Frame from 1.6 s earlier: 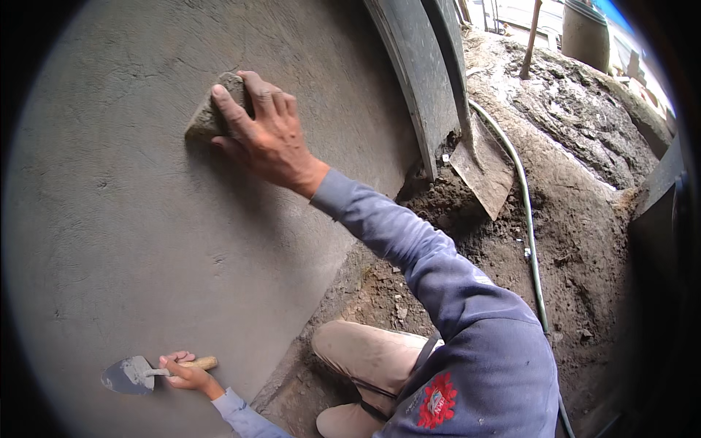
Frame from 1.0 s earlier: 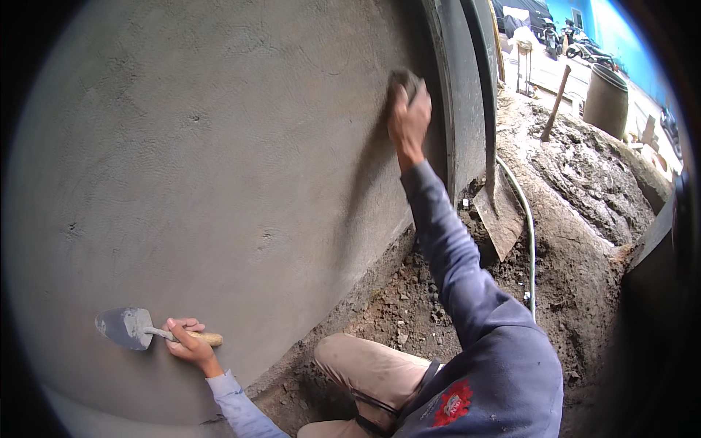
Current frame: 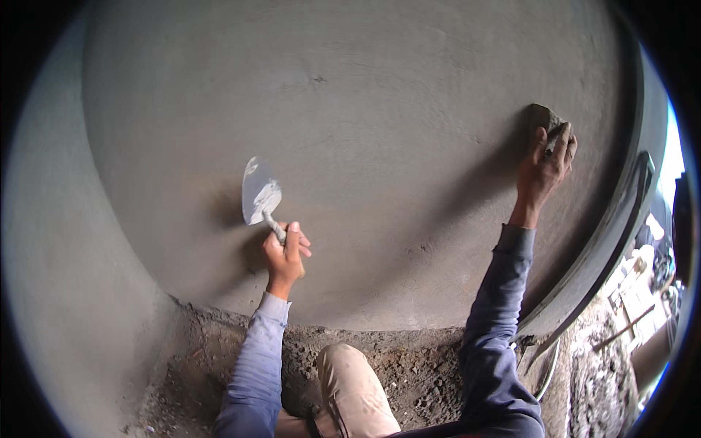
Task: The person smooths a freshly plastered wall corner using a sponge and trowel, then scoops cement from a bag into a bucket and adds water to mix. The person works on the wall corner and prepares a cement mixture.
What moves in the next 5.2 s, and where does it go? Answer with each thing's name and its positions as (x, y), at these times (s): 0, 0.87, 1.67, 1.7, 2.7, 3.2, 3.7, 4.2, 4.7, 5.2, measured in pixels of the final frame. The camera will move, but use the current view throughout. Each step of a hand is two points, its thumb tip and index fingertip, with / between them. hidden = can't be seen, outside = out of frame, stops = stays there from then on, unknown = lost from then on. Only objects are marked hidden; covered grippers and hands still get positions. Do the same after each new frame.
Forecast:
gray and tan sponge block: (547, 125) (343, 111) (271, 278) (274, 289) (296, 376) (282, 355) (282, 303) (213, 300) (186, 299) (175, 285)
metal trowel with wooden handle: (265, 208) (262, 315) (245, 363) (244, 359) (258, 350) (286, 303) (438, 176) hidden hidden hidden
left hand: (293, 222)/(299, 236) (289, 323)/(297, 337) (266, 365)/(282, 374) (263, 365)/(281, 374) (271, 354)/(274, 346) (254, 356)/(279, 340) (286, 294)/(270, 312) (213, 292)/(207, 305) (187, 294)/(184, 306) (175, 280)/(173, 291)
right hand: (541, 130)/(568, 125) (332, 137)/(334, 109) (281, 277)/(261, 268) (285, 300)/(264, 293) (291, 378)/(289, 357) (313, 338)/(307, 316) (434, 200)/(430, 204) (457, 208)/(473, 198) (430, 208)/(445, 199) (432, 203)/(447, 196)

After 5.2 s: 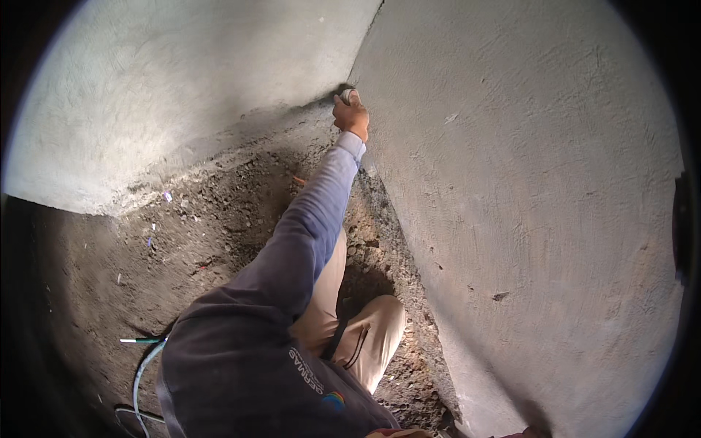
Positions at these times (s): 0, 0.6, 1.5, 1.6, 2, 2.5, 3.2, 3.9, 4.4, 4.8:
gray and tan sponge block: (348, 96) (338, 105) (365, 49) (365, 51) (359, 67) (379, 165) (374, 77) (383, 65) (380, 25) (400, 15)
left hand: (355, 94)/(339, 97) (344, 102)/(330, 107) (377, 47)/(357, 59) (375, 56)/(356, 62) (367, 73)/(349, 72) (388, 168)/(368, 162) (389, 83)/(355, 67) (400, 71)/(365, 53) (391, 34)/(356, 12) (411, 32)/outside
right hand: (553, 416)/(556, 425) (553, 407)/(555, 414) (558, 418)/(558, 424) (559, 415)/(559, 421) (555, 423)/(554, 428) (554, 429)/(552, 432) (551, 437)/outside outside outside/(537, 437) (557, 432)/(550, 432)

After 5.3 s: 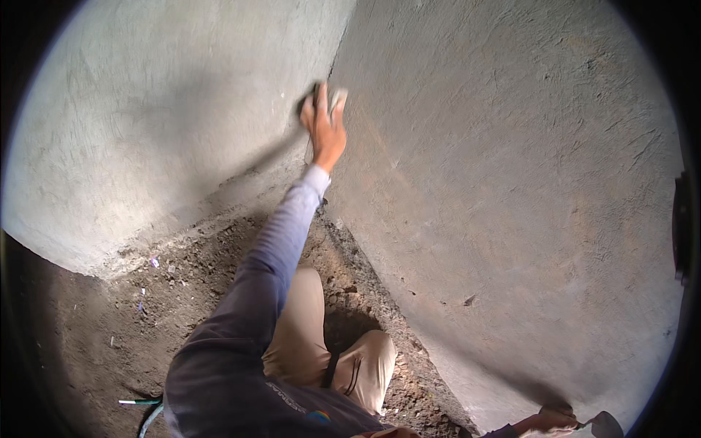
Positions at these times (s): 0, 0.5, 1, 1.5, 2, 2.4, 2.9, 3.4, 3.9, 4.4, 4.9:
gray and tan sponge block: (332, 101) (327, 92) (358, 24) outside (383, 9) (377, 90) outside outside (439, 183) (460, 251) (403, 136)
left hand: (343, 107)/(322, 86) (337, 103)/(324, 77) (365, 41)/(348, 13) outside (392, 30)/outside (390, 117)/(377, 82) outside outside (447, 209)/(446, 179) (456, 266)/(471, 262) (413, 137)/(382, 108)

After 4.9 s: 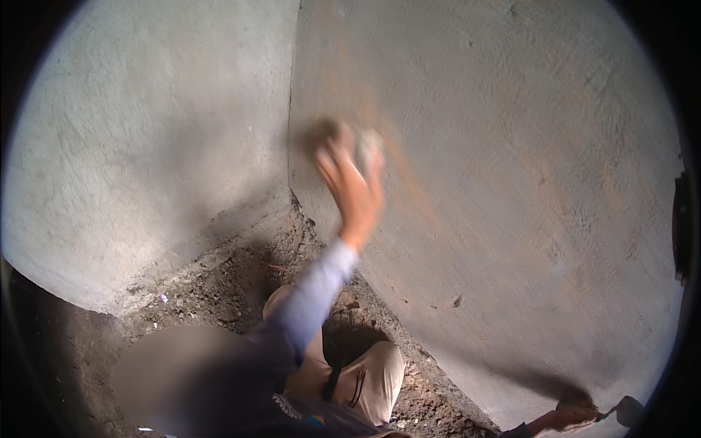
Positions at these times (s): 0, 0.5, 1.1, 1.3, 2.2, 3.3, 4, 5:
gray and tan sponge block: (360, 150) (344, 134) (379, 185) (306, 121) (288, 79) (477, 61) (461, 49) (335, 20)
left hand: (370, 150)/(337, 128) (358, 135)/(326, 118) (399, 204)/(375, 172) (318, 121)/(293, 113) (306, 83)/(277, 75) (500, 90)/(476, 31) (495, 61)/(441, 13) (353, 10)/(314, 29)
right hand: (591, 403)/(594, 406) (592, 401)/(592, 405) (598, 408)/(598, 405) (595, 411)/(592, 402) (596, 394)/(592, 387) (595, 411)/(593, 400) unknown

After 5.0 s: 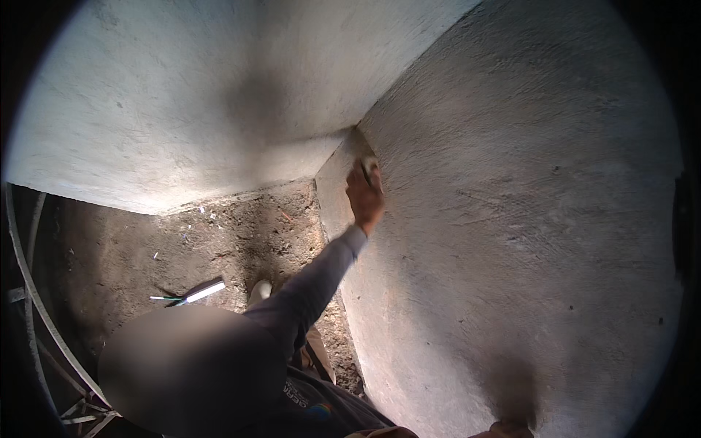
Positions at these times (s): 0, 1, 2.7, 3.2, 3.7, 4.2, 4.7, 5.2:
gray and tan sponge block: (370, 168) (340, 156) (193, 224) (195, 239) (183, 266) (183, 233) (192, 220) (190, 222)
metal trowel with wooden handle: hidden (658, 245) (603, 104) (588, 84) (633, 137) (639, 127) (615, 118) (592, 107)
left hand: (380, 172)/(359, 161) (346, 170)/(345, 150) (203, 226)/(201, 224) (202, 236)/(193, 232) (193, 260)/(184, 256) (191, 226)/(186, 224) (198, 211)/(198, 217) (204, 210)/(203, 213)
right hand: (528, 430)/(538, 430) (590, 280)/(590, 260) (528, 118)/(526, 146) (527, 108)/(525, 140) (549, 123)/(542, 155) (565, 119)/(555, 151) (541, 114)/(537, 149) (490, 103)/(493, 144)

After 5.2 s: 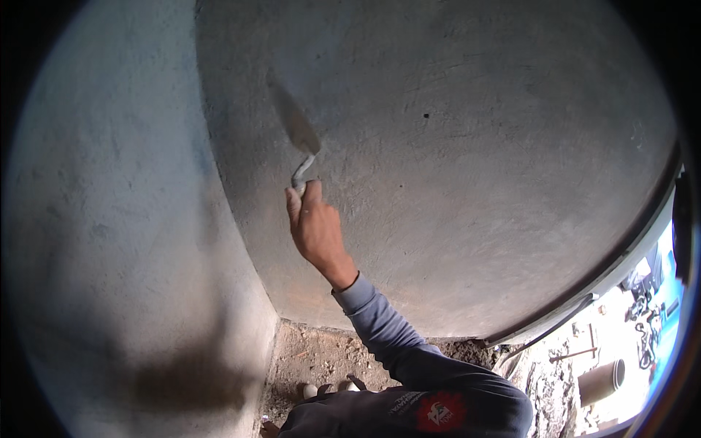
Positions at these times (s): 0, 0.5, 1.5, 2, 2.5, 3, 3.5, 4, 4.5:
gray and tan sponge block: (270, 418) (271, 420) (266, 423) (268, 434) outside outside outside outside (420, 431)
metal trowel with wooden handle: (305, 136) (280, 169) (264, 185) (254, 174) (284, 289) (288, 302) (330, 359) (374, 361) (318, 353)
left hand: (266, 404)/(268, 407) (271, 411)/(271, 412) (264, 413)/(267, 419) (264, 424)/(269, 426) outside outside outside outside (410, 433)/(422, 433)
right hand: (285, 196)/(303, 201) (284, 211)/(300, 211) (262, 230)/(277, 231) (255, 227)/(268, 229) (287, 308)/(296, 306) (289, 316)/(296, 313) (339, 367)/(342, 363) (379, 361)/(388, 360) (327, 353)/(332, 347)

